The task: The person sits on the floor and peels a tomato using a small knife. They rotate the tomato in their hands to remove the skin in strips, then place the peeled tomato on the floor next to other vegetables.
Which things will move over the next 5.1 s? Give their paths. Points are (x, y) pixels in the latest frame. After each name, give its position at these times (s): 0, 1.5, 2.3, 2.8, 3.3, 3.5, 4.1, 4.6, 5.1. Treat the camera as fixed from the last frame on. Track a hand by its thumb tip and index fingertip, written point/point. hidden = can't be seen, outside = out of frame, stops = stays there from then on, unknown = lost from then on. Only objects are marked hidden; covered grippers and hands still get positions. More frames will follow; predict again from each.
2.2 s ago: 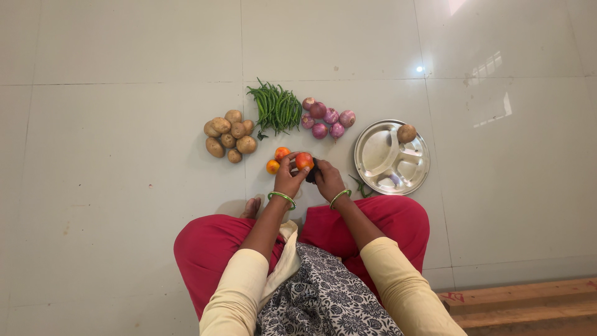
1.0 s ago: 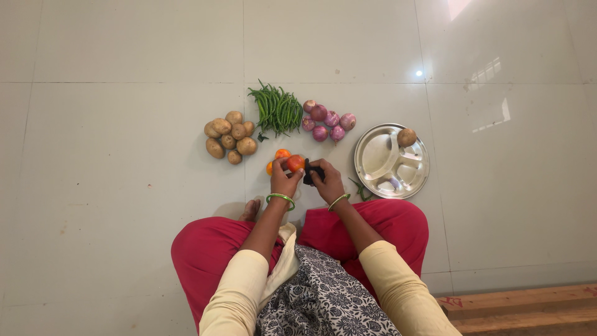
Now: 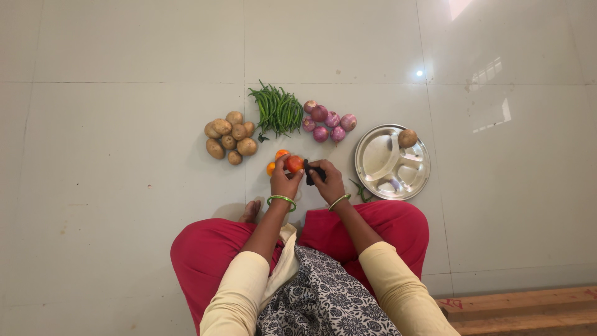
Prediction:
red-orange tomato: (294, 164) (307, 175) (300, 168) (309, 172) (299, 169) (307, 173) (302, 167) (307, 174) (310, 174)
left hand: (302, 171)/(288, 154) (316, 184)/(308, 164) (310, 177)/(300, 156) (316, 181)/(306, 160) (309, 177)/(296, 160) (314, 182)/(304, 163) (308, 173)/(296, 158) (316, 183)/(305, 165) (303, 246)/(287, 234)

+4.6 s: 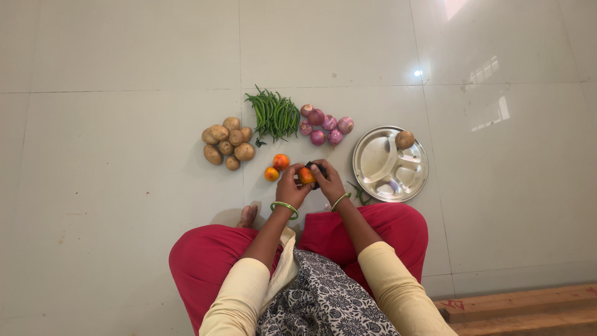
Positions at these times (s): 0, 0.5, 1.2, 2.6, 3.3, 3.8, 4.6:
left hand: (313, 184)/(302, 166) (302, 247)/(286, 236) (293, 219)/(282, 222) (220, 164)/(211, 154) (307, 183)/(298, 163) (312, 184)/(301, 166) (311, 180)/(295, 162)
right hand: (312, 167)/(310, 166) (310, 171)/(311, 164) (310, 171)/(311, 164) (304, 178)/(306, 171) (312, 170)/(306, 162) stops

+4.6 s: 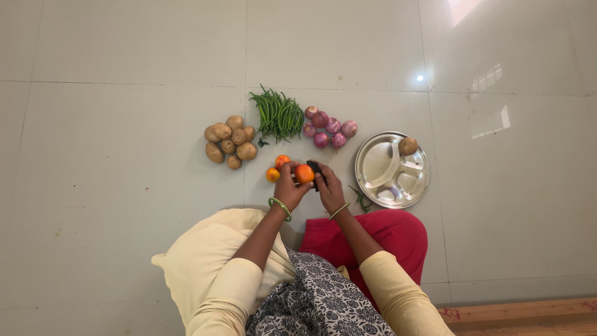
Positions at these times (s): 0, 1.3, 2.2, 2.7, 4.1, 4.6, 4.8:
red-orange tomato: (304, 174) (305, 176) (301, 177) (312, 181) (307, 175) (306, 181) (314, 183)
left hand: (314, 182)/(298, 164) (311, 186)/(301, 166) (306, 186)/(302, 164) (315, 193)/(313, 169) (315, 187)/(303, 165) (314, 193)/(307, 170) (320, 197)/(314, 172)

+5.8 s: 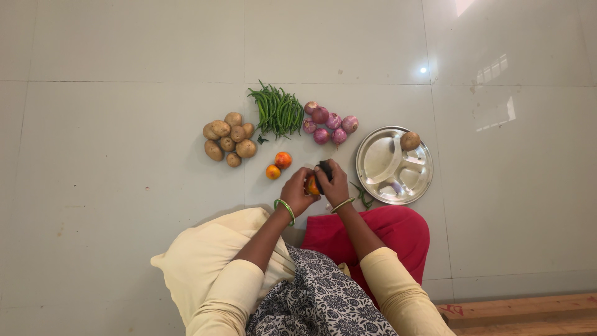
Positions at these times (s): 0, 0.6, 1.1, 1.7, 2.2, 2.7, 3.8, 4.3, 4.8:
red-orange tomato: (312, 184) (314, 176) (311, 182) (312, 173) (300, 167) (308, 170) (296, 163) (293, 161) (305, 167)
left hand: (321, 198)/(312, 174) (322, 187)/(310, 165) (322, 193)/(313, 171) (322, 183)/(309, 162) (313, 173)/(297, 158) (316, 177)/(307, 160) (307, 169)/(293, 152) (303, 166)/(290, 151) (314, 178)/(303, 155)
right hand: (317, 169)/(322, 168) (324, 163)/(321, 165) (315, 170)/(321, 167) (325, 163)/(322, 166) (324, 169)/(326, 156) (326, 162)/(323, 166) (319, 169)/(317, 159) (316, 173)/(320, 167) (327, 173)/(323, 158)

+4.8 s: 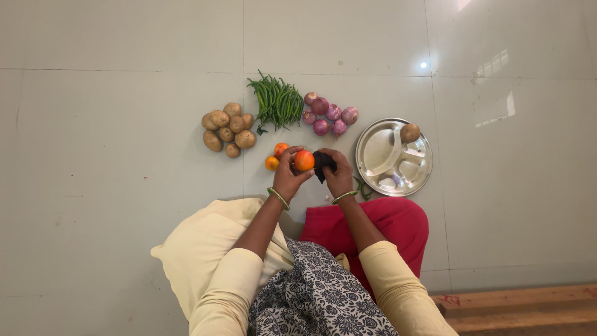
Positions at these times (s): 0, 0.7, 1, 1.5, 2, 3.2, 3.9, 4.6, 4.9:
red-orange tomato: (304, 161) (304, 157) (307, 163) (308, 162) (304, 167) (304, 167) (305, 160) (310, 174) (314, 171)
left hand: (314, 172)/(302, 148) (312, 165)/(302, 145) (315, 171)/(308, 150) (314, 170)/(305, 148) (311, 175)/(304, 152) (311, 176)/(306, 153) (311, 168)/(298, 150) (316, 185)/(311, 165) (319, 182)/(312, 161)
right hand: (326, 166)/(322, 151) (319, 168)/(316, 148) (319, 166)/(320, 155) (321, 161)/(318, 156) (315, 168)/(313, 159) (315, 166)/(314, 158) (318, 160)/(312, 159) (316, 162)/(316, 157) (324, 157)/(317, 156)

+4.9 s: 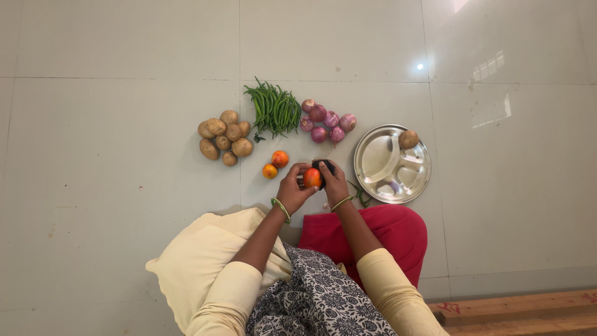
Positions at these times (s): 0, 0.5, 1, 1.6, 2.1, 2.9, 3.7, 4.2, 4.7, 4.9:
red-orange tomato: (312, 177) (299, 169) (310, 182) (299, 170) (310, 182) (299, 174) (303, 173) (307, 178) (314, 176) (309, 172)
left hand: (317, 188)/(310, 167) (307, 178)/(296, 160) (315, 191)/(310, 168) (307, 178)/(296, 160) (317, 193)/(312, 172) (310, 183)/(300, 163) (312, 181)/(302, 161) (316, 189)/(307, 169) (318, 190)/(314, 165) (314, 185)/(308, 160)
right hand: (322, 163)/(315, 163) (311, 173)/(311, 168) (319, 168)/(316, 167) (311, 176)/(312, 169) (318, 171)/(319, 166) (312, 175)/(312, 169) (317, 170)/(313, 168) (317, 171)/(317, 167) (323, 166)/(315, 167) (320, 167)/(313, 167)

